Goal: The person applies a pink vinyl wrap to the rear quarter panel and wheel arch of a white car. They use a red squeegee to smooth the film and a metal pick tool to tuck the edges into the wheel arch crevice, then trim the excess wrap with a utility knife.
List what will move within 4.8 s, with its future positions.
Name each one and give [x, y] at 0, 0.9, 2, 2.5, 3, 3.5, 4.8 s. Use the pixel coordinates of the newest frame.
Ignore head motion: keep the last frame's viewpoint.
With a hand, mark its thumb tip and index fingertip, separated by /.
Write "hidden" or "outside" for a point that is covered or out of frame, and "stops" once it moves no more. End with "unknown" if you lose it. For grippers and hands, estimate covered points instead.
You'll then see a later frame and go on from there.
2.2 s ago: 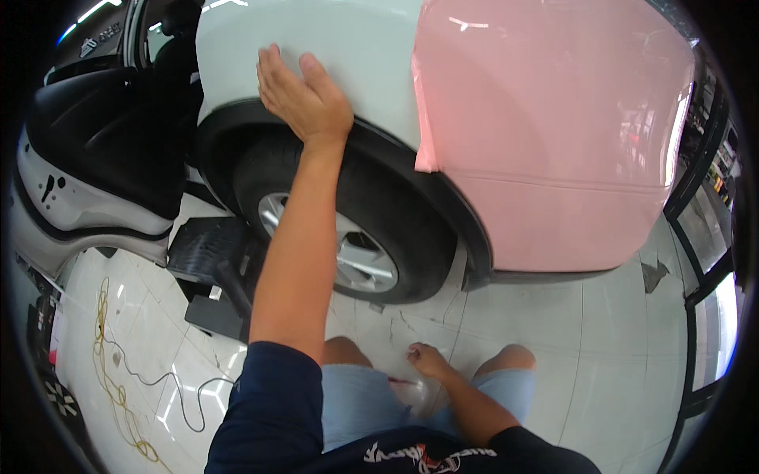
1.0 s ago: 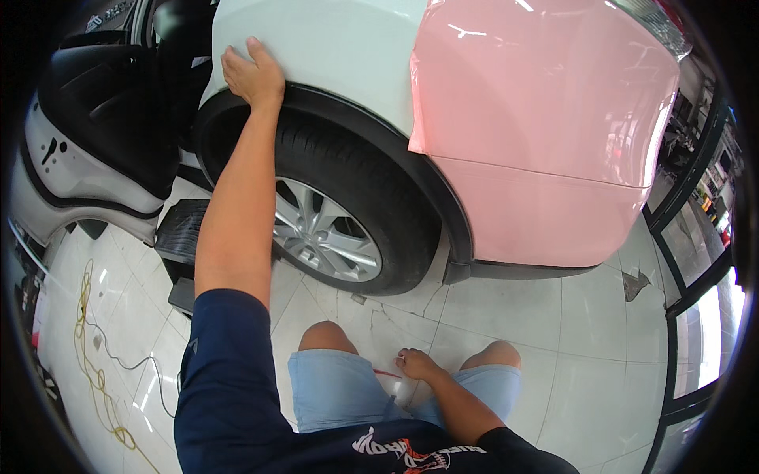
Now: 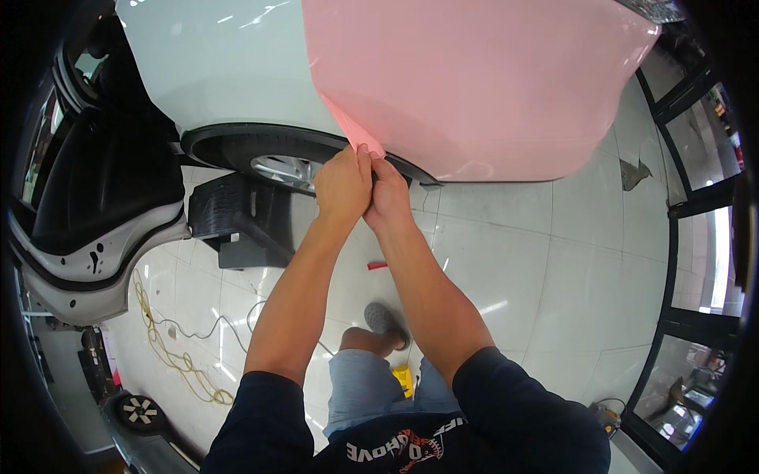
pink vinyl wrap sheet: [358, 130] [371, 136] [368, 145] [356, 154] [367, 137] stops
left hand: [365, 147]/[356, 163] [376, 169]/[370, 188] [354, 130]/[357, 115] [349, 134]/[352, 131] [482, 326]/[495, 253] [352, 355]/[353, 354] [398, 347]/[387, 340]
right hand: [376, 151]/[365, 155] [398, 151]/[379, 153] [466, 318]/[464, 311] [491, 373]/[491, 372] [496, 231]/[441, 231] [491, 352]/[498, 349] [551, 348]/[549, 338]

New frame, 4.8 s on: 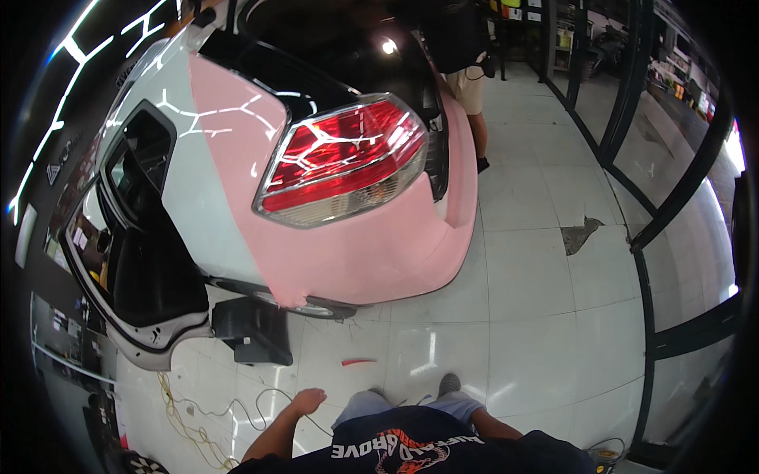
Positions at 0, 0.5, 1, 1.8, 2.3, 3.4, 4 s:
black and yellow utility knife: hidden [463, 422] [443, 358] [446, 234] [444, 240] [442, 243] [436, 256]
left hand: [325, 397]/[323, 396] [230, 252]/[228, 239] [224, 128]/[211, 113] [189, 121]/[178, 110] [193, 120]/[182, 108] [197, 118]/[185, 108] [207, 120]/[194, 106]
right hand: [452, 406]/[455, 400] [466, 431]/[471, 427] [438, 362]/[442, 358] [441, 249]/[440, 248] [442, 254]/[444, 244] [437, 259]/[441, 249] [428, 268]/[436, 261]

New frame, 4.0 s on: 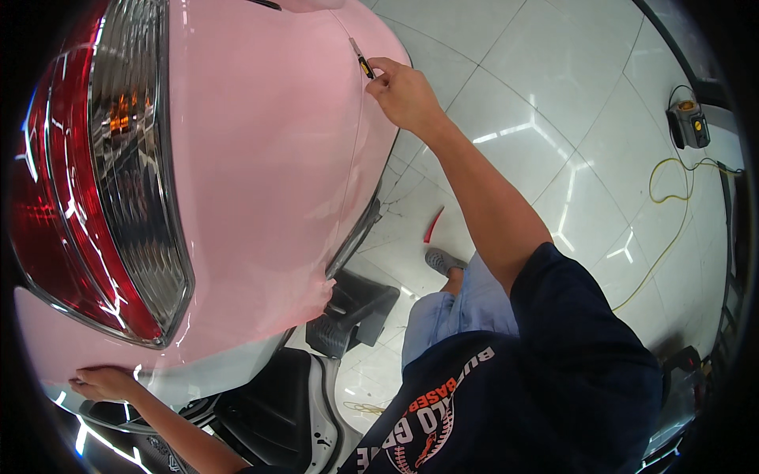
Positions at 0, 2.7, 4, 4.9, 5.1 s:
black and yellow utility knife: [363, 62] [354, 185] [340, 231] [337, 239] [335, 243]
left hand: [75, 370]/[70, 375] [218, 333]/[193, 336] [289, 306]/[289, 298] stops
right hand: [375, 84]/[371, 68] [354, 205]/[357, 189] [340, 249]/[343, 236] [338, 257]/[341, 242] [336, 260]/[338, 245]

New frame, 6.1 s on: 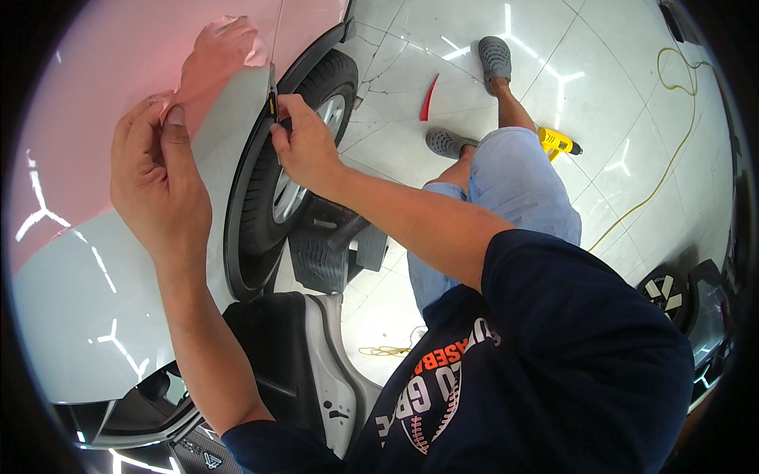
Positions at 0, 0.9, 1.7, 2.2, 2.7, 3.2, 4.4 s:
pink vinyl wrap sheet: [218, 59] [236, 119] [249, 146] stops
black and yellow utility knife: [273, 100] [318, 106] hidden hidden hidden hidden hidden
left hand: [173, 108]/[173, 101] [227, 179]/[191, 181] [283, 95]/[270, 111] [260, 94]/[253, 108] [253, 109]/[246, 125] [267, 106]/[261, 116] outside
right hand: [278, 129]/[280, 103] [330, 132]/[325, 103] unknown

